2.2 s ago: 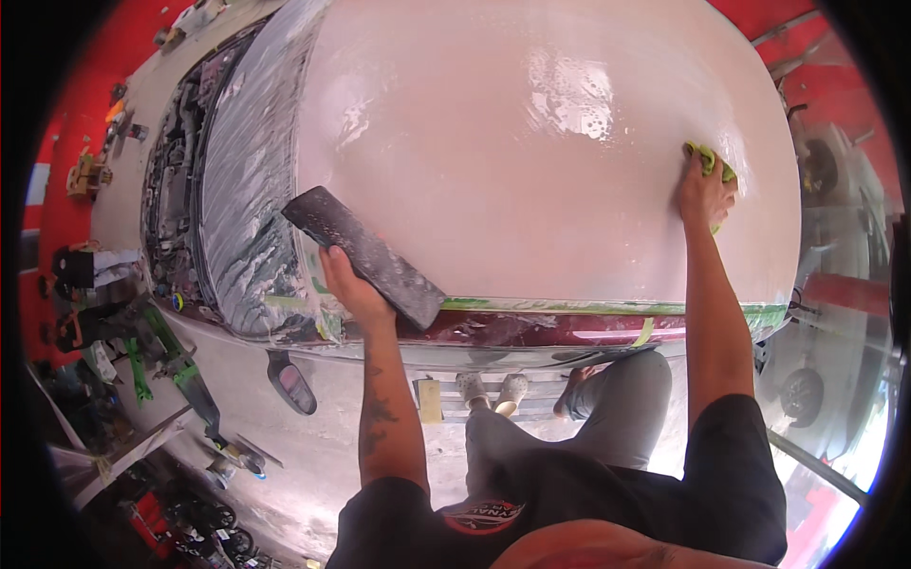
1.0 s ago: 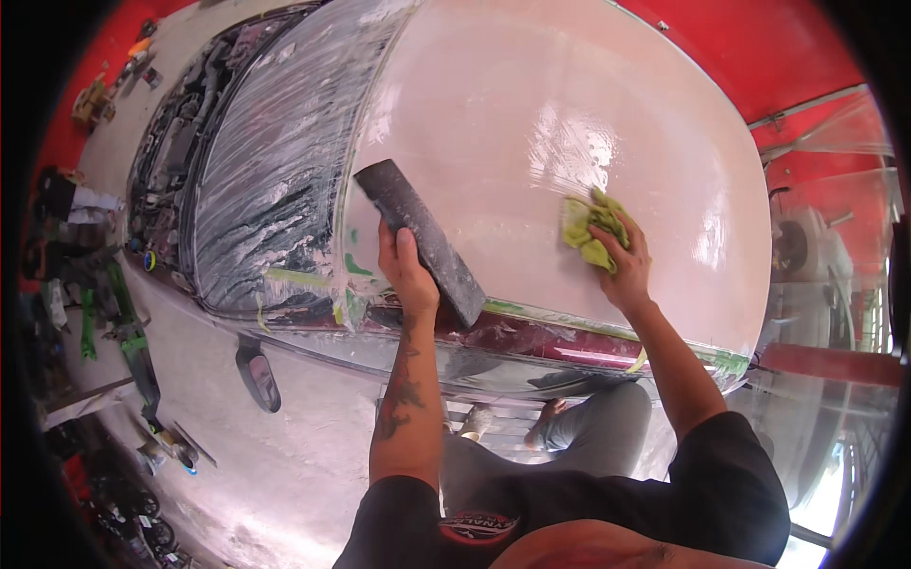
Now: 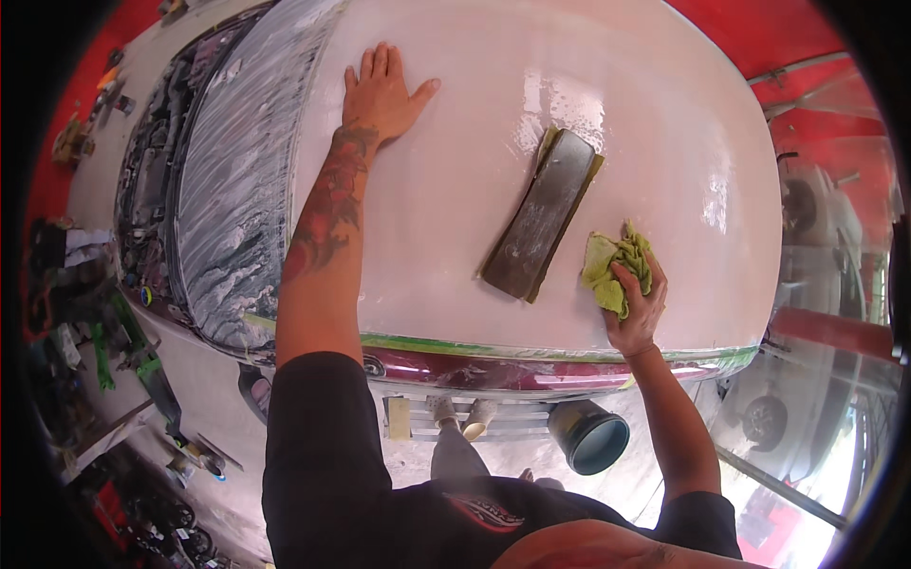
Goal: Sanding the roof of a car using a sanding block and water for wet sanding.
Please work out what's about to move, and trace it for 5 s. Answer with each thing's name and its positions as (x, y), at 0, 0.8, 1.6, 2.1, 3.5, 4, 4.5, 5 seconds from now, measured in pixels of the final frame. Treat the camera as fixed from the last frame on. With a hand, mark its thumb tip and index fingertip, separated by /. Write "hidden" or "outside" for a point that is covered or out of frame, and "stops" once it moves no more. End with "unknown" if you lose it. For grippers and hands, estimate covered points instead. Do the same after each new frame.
dark sanding block with sandpaper: (542, 215) (542, 215) (542, 215) (542, 215) (484, 215) (440, 191) (425, 193) (468, 216)
green cloth: (618, 269) (619, 257) (619, 247) (613, 246) hidden (611, 256) (610, 261) (604, 222)
left hand: (432, 85)/(389, 47) (428, 145)/(388, 99) (445, 280)/(398, 232) (456, 328)/(409, 284) (439, 222)/(483, 210) (426, 227)/(417, 181) (432, 210)/(409, 179) (461, 236)/(456, 189)
right hand: (605, 299)/(616, 264) (610, 287)/(617, 253) (609, 272)/(618, 245) (604, 270)/(615, 243) unknown

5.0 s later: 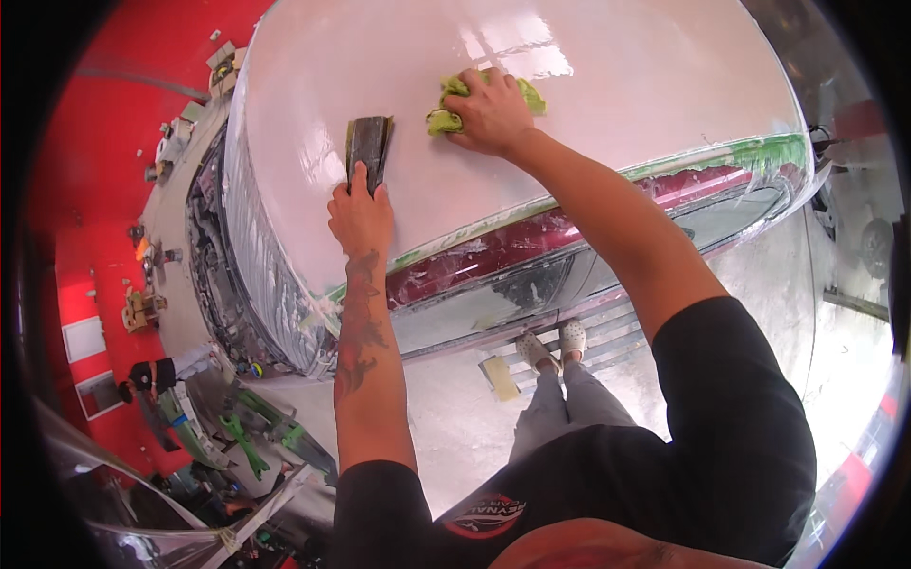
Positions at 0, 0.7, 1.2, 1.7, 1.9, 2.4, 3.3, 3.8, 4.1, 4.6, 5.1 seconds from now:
dark sanding block with sandpaper: (367, 174) (476, 171) (512, 155) (545, 133) (454, 40) (428, 14) (432, 23) (411, 4) (490, 48) (472, 69) (460, 86)
green cloth: (477, 102) (553, 30) (568, 27) (579, 18) (574, 13) (577, 15) (579, 20) (575, 19) (584, 24) stops
left hand: (380, 189)/(355, 163) (482, 202)/(470, 167) (519, 187)/(509, 147) (536, 143)/(521, 107) (466, 49)/(447, 25) (441, 15)/outside (441, 31)/(427, 10) (421, 7)/outside (501, 67)/(490, 36) (473, 82)/(462, 53) (462, 105)/(451, 75)
right hand: (447, 128)/(451, 101) (534, 44)/(531, 28) (547, 30)/(555, 17) (562, 18)/(569, 10) (555, 12)/(564, 9) (558, 11)/(567, 5) (555, 21)/(568, 16) (552, 24)/(563, 16) (563, 27)/(574, 20) stops

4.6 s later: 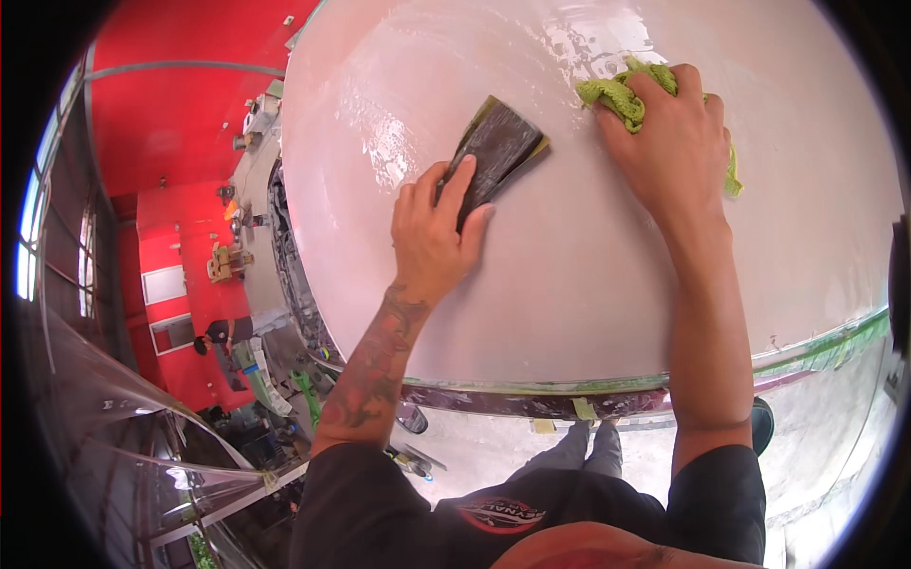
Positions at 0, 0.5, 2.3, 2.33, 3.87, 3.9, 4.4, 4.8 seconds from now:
dark sanding block with sandpaper: (474, 182) (462, 203) (389, 220) (431, 238) (529, 290) (499, 281) (430, 272) (532, 297)
green cloth: (649, 100) (651, 103) (641, 91) (642, 91) (635, 64) (635, 62) (638, 63) (631, 87)
left hand: (481, 193)/(466, 148) (469, 222)/(454, 180) (406, 235)/(378, 209) (439, 255)/(411, 223) (511, 288)/(476, 256) (501, 286)/(464, 254) (455, 288)/(419, 263) (556, 317)/(533, 276)
right hand: (613, 112)/(633, 88) (617, 113)/(639, 93) (602, 103)/(628, 73) (604, 101)/(630, 71) (604, 81)/(637, 39) (605, 79)/(638, 39) (607, 78)/(639, 37) (613, 111)/(632, 78)

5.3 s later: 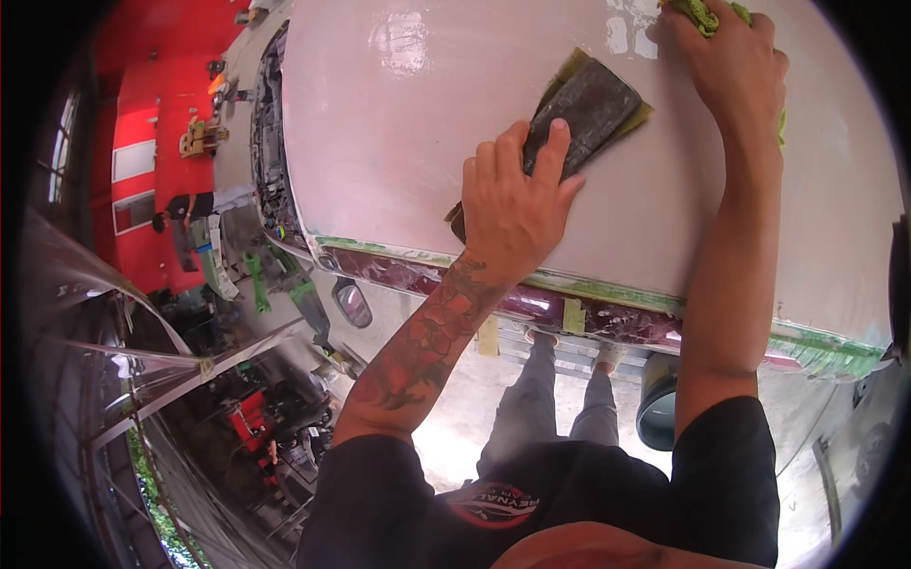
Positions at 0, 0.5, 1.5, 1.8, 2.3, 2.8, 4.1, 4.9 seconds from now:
dark sanding block with sandpaper: (548, 151) (593, 155) (384, 122) (312, 136) (410, 143) (347, 151) (307, 174) (349, 148)
green cloth: (716, 20) (725, 22) (723, 11) (707, 10) (718, 15) (730, 20) (756, 40) (730, 30)
left hand: (572, 181)/(559, 126) (599, 163)/(583, 103) (408, 143)/(375, 113) (319, 123)/(294, 120) (424, 182)/(395, 142) (365, 179)/(334, 152) (316, 187)/(295, 178) (362, 177)/(330, 159)
right hand: (685, 29)/(710, 18) (695, 29)/(721, 20) (698, 15)/outside (684, 13)/outside (693, 21)/(722, 7) (704, 24)/(737, 8) (738, 44)/(765, 26) (705, 33)/(729, 19)

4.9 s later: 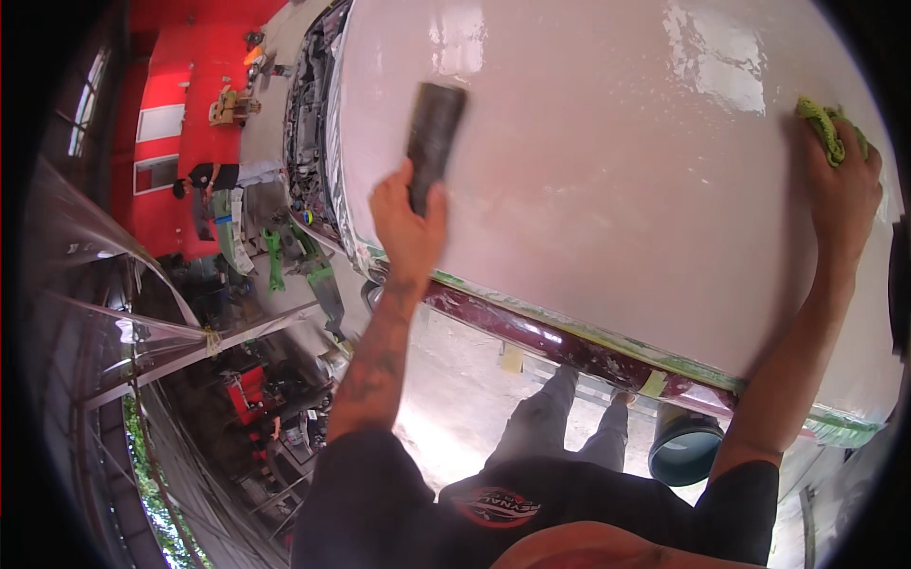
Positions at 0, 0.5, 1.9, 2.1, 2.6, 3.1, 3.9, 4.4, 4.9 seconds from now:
dark sanding block with sandpaper: (428, 154) (465, 138) (461, 48) (619, 210) (640, 216) (648, 241) outside (570, 2) (560, 40)
green cloth: (831, 131) (821, 123) (781, 114) (768, 113) (736, 69) (748, 92) (742, 76) (750, 89) (748, 87)
left hand: (440, 189)/(405, 163) (486, 174)/(444, 145) (470, 56)/(445, 36) (617, 243)/(606, 180) (642, 263)/(621, 181) (646, 276)/(636, 201) outside (574, 42)/(522, 0) (568, 74)/(522, 21)
right hand: (812, 129)/(831, 117) (799, 123)/(824, 113) (753, 73)/(759, 78) (741, 69)/(748, 70) (701, 23)/(716, 22) (718, 36)/(731, 36) (709, 20)/(727, 19) (720, 38)/(735, 34) (717, 32)/(732, 33)

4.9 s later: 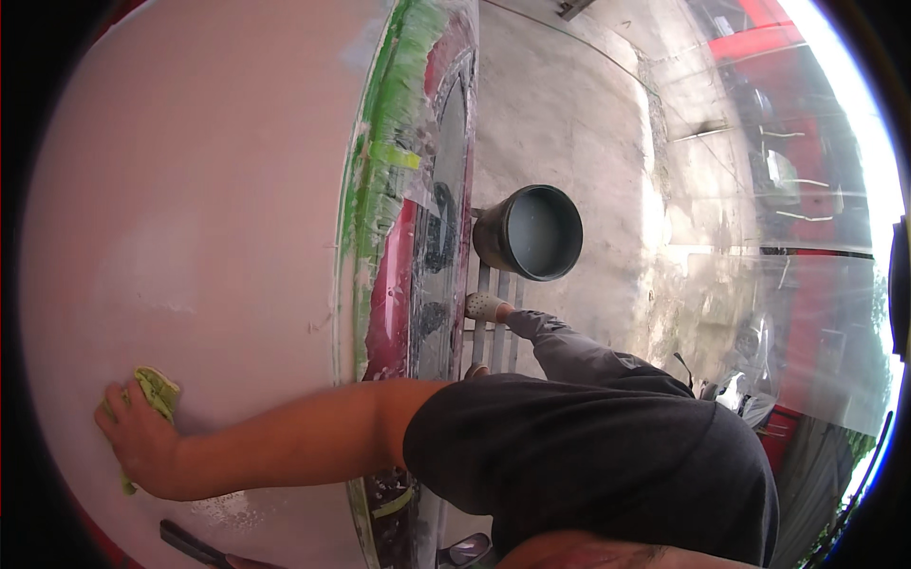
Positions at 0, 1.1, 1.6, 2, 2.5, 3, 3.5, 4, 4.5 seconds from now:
dark sanding block with sandpaper: (206, 552) outside outside outside outside outside outside outside outside
green cloth: (149, 405) (128, 421) (114, 374) (106, 361) (109, 345) (111, 334) (116, 348) (123, 396) (127, 404)
left hand: (223, 554)/(207, 566) outside outside (305, 567)/outside outside outside outside outside outside
right hand: (137, 467)/(126, 437) (137, 451)/(122, 415) (129, 399)/(103, 354) (124, 395)/(100, 343) (122, 379)/(98, 320) (125, 369)/(104, 310) (131, 374)/(106, 329) (138, 426)/(116, 382) (139, 438)/(121, 392)

